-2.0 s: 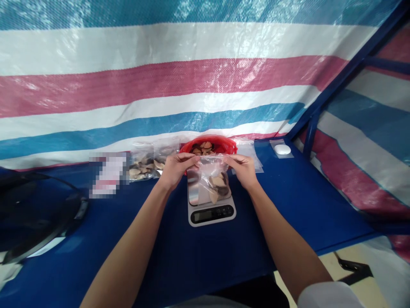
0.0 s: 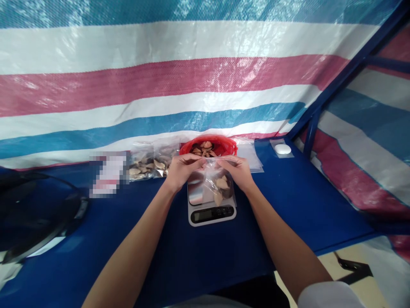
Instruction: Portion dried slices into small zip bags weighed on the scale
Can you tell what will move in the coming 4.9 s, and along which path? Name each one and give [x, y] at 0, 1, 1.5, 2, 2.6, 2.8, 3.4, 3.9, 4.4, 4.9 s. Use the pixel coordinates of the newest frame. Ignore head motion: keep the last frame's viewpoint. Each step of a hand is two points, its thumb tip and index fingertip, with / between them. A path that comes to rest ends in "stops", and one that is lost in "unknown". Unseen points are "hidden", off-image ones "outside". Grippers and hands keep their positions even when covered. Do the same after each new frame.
clear zip bag of dried slices: [218, 182] [215, 183] [215, 182] [214, 183] [214, 183] [216, 184] [218, 182] [218, 179] [209, 172] [176, 151]
left hand: [208, 161]/[206, 161] [211, 163]/[208, 162] [207, 163]/[205, 163] [213, 164]/[210, 166] [213, 164]/[211, 164] [212, 162]/[209, 163] [211, 161]/[209, 162] [208, 159]/[207, 160] [199, 151]/[201, 155] [156, 155]/[154, 146]
right hand: [217, 161]/[215, 162] [217, 163]/[216, 165] [220, 162]/[219, 162] [216, 163]/[216, 165] [217, 164]/[217, 164] [219, 161]/[220, 162] [219, 161]/[218, 161] [224, 157]/[221, 159] [217, 168]/[215, 161] [182, 147]/[183, 145]

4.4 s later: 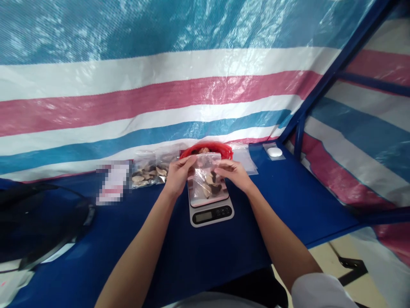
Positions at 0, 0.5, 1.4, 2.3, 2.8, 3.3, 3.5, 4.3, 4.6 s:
clear zip bag of dried slices: [208, 175] [178, 158] [165, 165] stops
left hand: [198, 157]/[200, 161] [160, 162]/[157, 154] [137, 173]/[142, 162] [150, 172]/[152, 164] [154, 170]/[155, 162] [178, 187]/[180, 178] [182, 193]/[183, 181] stops
right hand: [215, 172]/[213, 165] [183, 154]/[184, 152] [163, 162]/[159, 158] [162, 175]/[159, 166] [169, 173]/[164, 165] [232, 173]/[226, 166] [236, 175]/[233, 167] [236, 176]/[231, 170] [236, 168]/[233, 162]

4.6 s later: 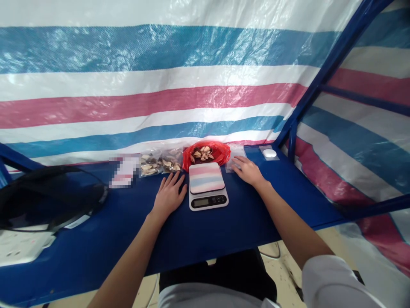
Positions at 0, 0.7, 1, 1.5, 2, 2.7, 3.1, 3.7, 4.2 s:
small clear zip bag: [238, 157] [237, 159] [237, 157] [213, 163] [202, 161] [185, 153] [187, 164] [190, 165] [189, 168]
left hand: [185, 186]/[185, 176] [184, 185]/[184, 176] [186, 178]/[188, 172] [205, 158]/[207, 157] [191, 159]/[191, 156] [184, 148]/[185, 150] [187, 152]/[187, 155] [187, 149]/[184, 147] [191, 149]/[191, 158]
right hand: [233, 166]/[231, 160] [236, 162]/[236, 161] [242, 157]/[240, 157] [220, 157]/[217, 157] [218, 148]/[210, 154] [196, 145]/[196, 147] [198, 144]/[196, 145] [197, 152]/[197, 154] [193, 156]/[193, 160]

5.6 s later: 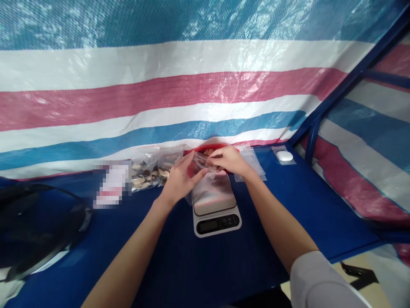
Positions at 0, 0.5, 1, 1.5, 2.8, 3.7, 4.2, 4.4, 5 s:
small clear zip bag: [200, 175] [203, 175] [201, 178] [202, 178] [187, 173] [188, 173] [191, 171] [194, 172] [191, 178]
pinch of dried slices: hidden hidden hidden hidden hidden hidden [214, 154] [209, 153] [198, 164]
left hand: [208, 170]/[200, 151] [214, 177]/[198, 151] [211, 174]/[202, 156] [212, 176]/[203, 157] [199, 164]/[190, 152] [200, 165]/[192, 152] [205, 165]/[198, 152] [207, 169]/[201, 153] [208, 172]/[202, 157]
right hand: [206, 162]/[206, 165] [203, 164]/[202, 165] [208, 159]/[206, 160] [202, 169]/[201, 173] [212, 161]/[212, 159] [214, 162]/[211, 158] [214, 157]/[208, 155] [209, 156]/[206, 154] [199, 166]/[191, 163]

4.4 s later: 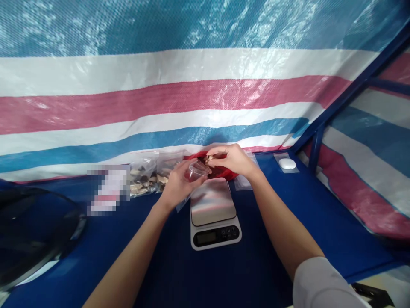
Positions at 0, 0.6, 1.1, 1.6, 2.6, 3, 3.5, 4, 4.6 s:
small clear zip bag: [193, 180] [190, 185] [185, 181] [183, 179] [184, 180] [188, 182] [190, 185] [189, 185] [180, 181]
pinch of dried slices: [209, 160] [197, 171] hidden hidden hidden hidden hidden hidden hidden
pinch of dried slices: hidden hidden hidden hidden hidden [210, 160] [203, 165] [195, 170] hidden
left hand: [206, 177]/[201, 159] [207, 179]/[202, 164] [197, 172]/[191, 158] [195, 171]/[188, 158] [197, 171]/[191, 158] [200, 174]/[194, 159] [206, 179]/[203, 162] [204, 179]/[201, 162] [191, 171]/[186, 158]
right hand: [209, 163]/[206, 160] [199, 173]/[190, 170] [213, 162]/[207, 162] [204, 174]/[206, 170] [209, 165]/[208, 164] [210, 161]/[208, 164] unknown

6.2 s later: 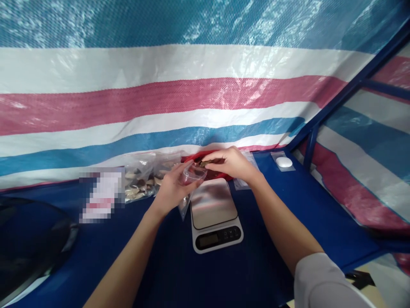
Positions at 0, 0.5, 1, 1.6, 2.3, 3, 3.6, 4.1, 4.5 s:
small clear zip bag: [189, 186] [191, 190] [189, 188] [182, 184] [178, 184] [189, 186] [190, 192] [199, 193] [216, 194]
pinch of dried slices: [200, 163] [198, 173] hidden hidden hidden hidden hidden hidden hidden
pinch of dried slices: hidden hidden hidden hidden hidden [203, 162] [197, 175] hidden hidden
left hand: [203, 180]/[197, 160] [208, 185]/[203, 164] [203, 182]/[197, 161] [193, 175]/[184, 158] [189, 174]/[181, 157] [203, 183]/[198, 161] [207, 186]/[204, 167] [214, 188]/[211, 170] [216, 194]/[211, 172]
right hand: [206, 166]/[200, 165] [201, 176]/[194, 180] [207, 170]/[200, 170] [212, 167]/[203, 167] [200, 169]/[196, 170] [207, 166]/[199, 164] [198, 178]/[192, 183] [202, 181]/[200, 185] [229, 185]/[227, 184]

